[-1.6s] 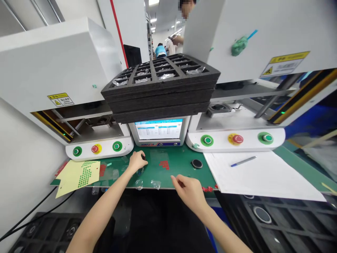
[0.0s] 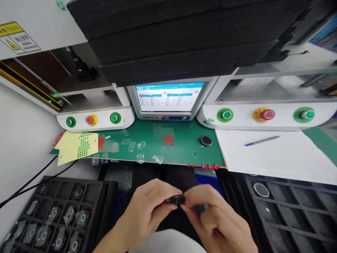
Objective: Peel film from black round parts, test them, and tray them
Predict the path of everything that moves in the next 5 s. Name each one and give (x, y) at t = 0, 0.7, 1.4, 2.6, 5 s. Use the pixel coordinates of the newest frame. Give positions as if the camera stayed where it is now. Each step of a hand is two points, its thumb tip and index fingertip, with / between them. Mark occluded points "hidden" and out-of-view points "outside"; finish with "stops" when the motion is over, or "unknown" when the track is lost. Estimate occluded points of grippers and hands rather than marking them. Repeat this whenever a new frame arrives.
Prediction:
black round part: (175, 200) (141, 174) (136, 176) (141, 173) outside
left hand: (175, 204)/(187, 199) (141, 176)/(146, 170) (136, 170)/(138, 169) (143, 169)/(143, 169) unknown
right hand: (190, 204)/(208, 236) (166, 202)/(166, 210) (153, 158)/(155, 167) (158, 163)/(159, 171) unknown

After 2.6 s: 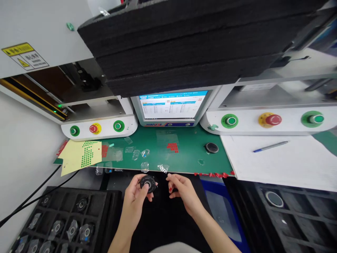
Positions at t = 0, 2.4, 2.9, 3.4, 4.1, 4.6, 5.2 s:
black round part: (147, 184) outside hidden hidden hidden hidden hidden
black round part: (212, 148) (212, 148) (212, 148) (212, 148) (210, 139) (177, 177) (177, 194)
left hand: (150, 181)/(150, 180) outside outside outside (224, 142)/(221, 138) (186, 174)/(184, 175) (179, 196)/(187, 193)

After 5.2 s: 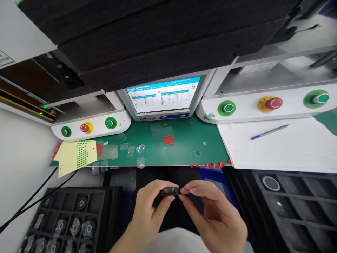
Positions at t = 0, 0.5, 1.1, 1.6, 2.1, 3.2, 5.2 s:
black round part: (170, 191) (175, 199) (177, 203) (179, 200) (179, 201) (115, 180) outside
left hand: (172, 194)/(179, 189) (178, 203)/(186, 198) (180, 206)/(187, 201) (179, 203)/(187, 198) (177, 203)/(184, 195) (120, 176)/(122, 176) outside
right hand: (186, 195)/(191, 195) (191, 204)/(196, 197) (198, 204)/(205, 192) (199, 202)/(211, 202) (196, 203)/(196, 204) (134, 165)/(137, 176) unknown

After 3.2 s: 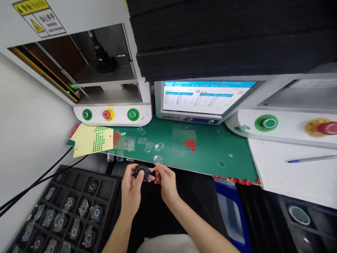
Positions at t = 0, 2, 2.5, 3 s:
black round part: (141, 172) outside hidden hidden

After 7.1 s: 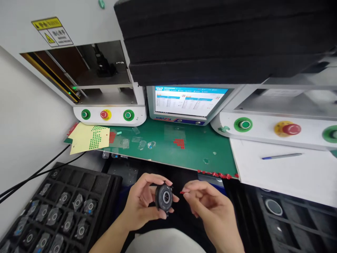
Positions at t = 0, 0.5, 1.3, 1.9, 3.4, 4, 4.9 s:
black round part: (164, 197) (173, 203) (175, 204) (169, 190) (188, 204) (199, 206) (179, 202)
small red sticker: (182, 192) (179, 208) (173, 196) (168, 187) hidden hidden hidden
small red sticker: hidden hidden hidden hidden (174, 186) (180, 189) (202, 182)
left hand: (169, 221)/(163, 184) (183, 220)/(178, 187) (180, 215)/(185, 190) (173, 209)/(175, 174) (191, 208)/(199, 204) (202, 211)/(208, 210) (174, 181)/(184, 203)
right hand: (183, 191)/(184, 190) (177, 207)/(188, 209) (178, 206)/(191, 208) (194, 187)/(185, 182) (192, 198)/(192, 191) (205, 197)/(201, 195) (209, 219)/(221, 207)

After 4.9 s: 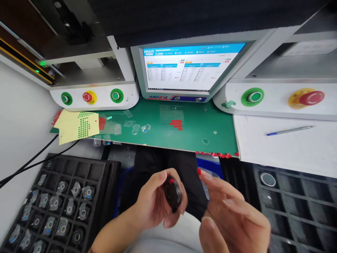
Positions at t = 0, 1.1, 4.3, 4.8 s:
black round part: (172, 193) (167, 132) (164, 134) (164, 134)
black round part: hidden hidden (66, 193) (163, 176)
small red sticker: (199, 171) hidden hidden (175, 170)
left hand: (167, 170)/(177, 194) (168, 130)/(168, 129) (75, 181)/(64, 186) (163, 187)/(158, 186)
right hand: (206, 212)/(223, 204) (215, 170)/(236, 173) unknown

